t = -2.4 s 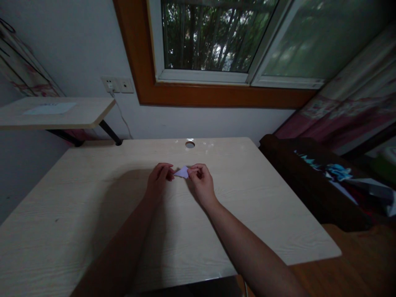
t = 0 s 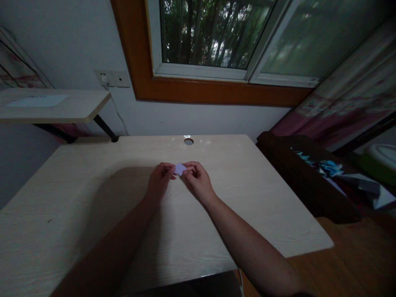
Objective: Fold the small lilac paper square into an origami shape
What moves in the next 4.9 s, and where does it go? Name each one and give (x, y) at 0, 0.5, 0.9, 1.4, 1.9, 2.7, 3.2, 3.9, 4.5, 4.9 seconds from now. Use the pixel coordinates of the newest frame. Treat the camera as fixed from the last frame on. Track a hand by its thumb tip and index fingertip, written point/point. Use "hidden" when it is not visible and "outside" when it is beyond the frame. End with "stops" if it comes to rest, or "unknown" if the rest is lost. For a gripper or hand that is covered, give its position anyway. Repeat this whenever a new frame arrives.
left hand: (176, 168)/(174, 168) (177, 170)/(175, 169) (178, 170)/(177, 170) (177, 169)/(175, 169) (177, 172)/(178, 173) (175, 169)/(174, 169) (177, 172)/(177, 170) (179, 173)/(178, 175) stops
right hand: (184, 172)/(185, 167) (185, 171)/(184, 167) (182, 173)/(184, 166) (185, 170)/(187, 164) (183, 172)/(183, 166) (189, 168)/(192, 162) (184, 171)/(186, 167) (186, 170)/(189, 165) stops

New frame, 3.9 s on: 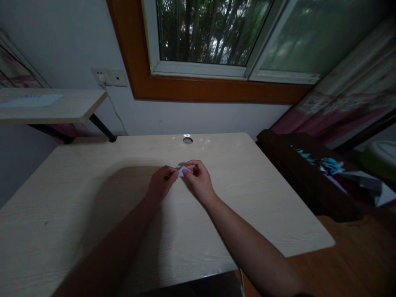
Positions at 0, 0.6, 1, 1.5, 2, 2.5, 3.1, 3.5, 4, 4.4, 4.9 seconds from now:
left hand: (177, 173)/(177, 175) (179, 172)/(178, 175) (178, 171)/(178, 176) (178, 171)/(177, 176) (177, 170)/(176, 175) (179, 174)/(180, 169) (177, 173)/(179, 172) (177, 171)/(178, 172) (176, 172)/(177, 174) (172, 168)/(171, 169) (176, 168)/(176, 172)
right hand: (185, 170)/(188, 165) (185, 170)/(188, 164) (185, 169)/(189, 162) (188, 167)/(193, 161) (189, 166)/(193, 161) (188, 167)/(191, 164) (185, 169)/(185, 167) (181, 172)/(181, 171) (183, 172)/(181, 172) (189, 167)/(188, 167) (182, 171)/(181, 172)

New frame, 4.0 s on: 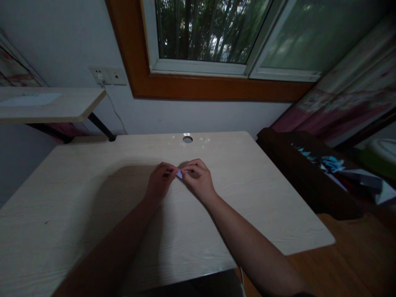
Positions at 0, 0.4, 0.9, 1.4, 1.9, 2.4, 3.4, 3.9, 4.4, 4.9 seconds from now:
folded lilac paper: (179, 174) (177, 168) (179, 171) (181, 170) (181, 169) (183, 165) (173, 170) (172, 172) (174, 175) (175, 173)
left hand: (176, 171)/(177, 172) (172, 167)/(171, 168) (176, 167)/(176, 171) (178, 170)/(177, 172) (175, 167)/(174, 169) (168, 164)/(168, 166) (172, 166)/(169, 163) (171, 167)/(167, 162) (175, 169)/(171, 163) (175, 168)/(172, 163)
right hand: (183, 171)/(181, 171) (189, 166)/(187, 166) (182, 170)/(181, 171) (183, 169)/(183, 171) (186, 168)/(185, 170) (189, 165)/(188, 168) (184, 171)/(181, 168) (178, 176)/(173, 176) (178, 178)/(174, 178) (180, 178)/(177, 177)

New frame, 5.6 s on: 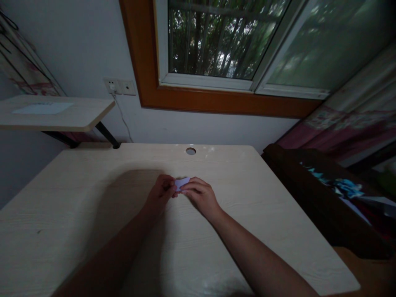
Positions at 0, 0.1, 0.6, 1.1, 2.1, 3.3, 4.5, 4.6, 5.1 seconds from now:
left hand: (176, 187)/(171, 183) (176, 188)/(175, 185) (179, 190)/(181, 191) (180, 189)/(174, 187) (182, 192)/(181, 192) (177, 188)/(178, 188) (181, 191)/(179, 190) stops
right hand: (182, 192)/(180, 190) (183, 190)/(181, 189) (186, 186)/(184, 187) (186, 187)/(185, 187) (186, 187)/(186, 186) stops

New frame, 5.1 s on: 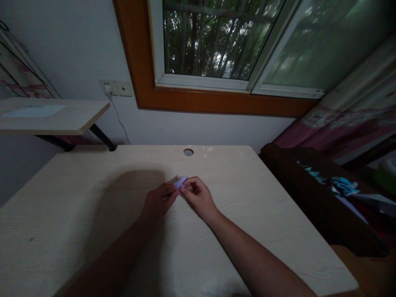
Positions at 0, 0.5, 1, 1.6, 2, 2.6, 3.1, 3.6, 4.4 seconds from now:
left hand: (178, 192)/(176, 191) (177, 191)/(175, 189) (178, 191)/(171, 191) (178, 190)/(171, 190) (178, 192)/(171, 190) (179, 191)/(171, 189) (179, 191)/(171, 189) (179, 190)/(171, 189) (182, 192)/(171, 182)
right hand: (181, 189)/(184, 186) (182, 188)/(186, 185) (181, 189)/(185, 186) (181, 188)/(183, 188) (181, 189)/(182, 189) (182, 188)/(186, 182) (183, 187)/(189, 182) (182, 186)/(187, 179) (184, 185)/(191, 176)

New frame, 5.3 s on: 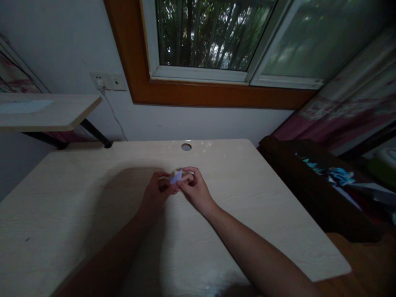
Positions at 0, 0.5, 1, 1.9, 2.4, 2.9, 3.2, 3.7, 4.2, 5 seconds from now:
folded lilac paper: (176, 177) (176, 178) (176, 178) (176, 178) (178, 179) (181, 176) (179, 180) (174, 190) (173, 182) (176, 182)
left hand: (177, 185)/(169, 177) (177, 185)/(170, 177) (177, 186)/(170, 177) (177, 185)/(169, 178) (179, 187)/(172, 179) (176, 184)/(170, 178) (173, 183)/(171, 176) (174, 183)/(171, 176) (168, 180)/(165, 174) (173, 185)/(173, 180)
right hand: (178, 183)/(184, 171) (181, 181)/(187, 173) (177, 184)/(183, 173) (181, 180)/(185, 171) (180, 180)/(185, 171) (184, 177)/(190, 168) (182, 179)/(187, 169) (176, 189)/(179, 177) (179, 183)/(179, 181) (179, 189)/(179, 183)

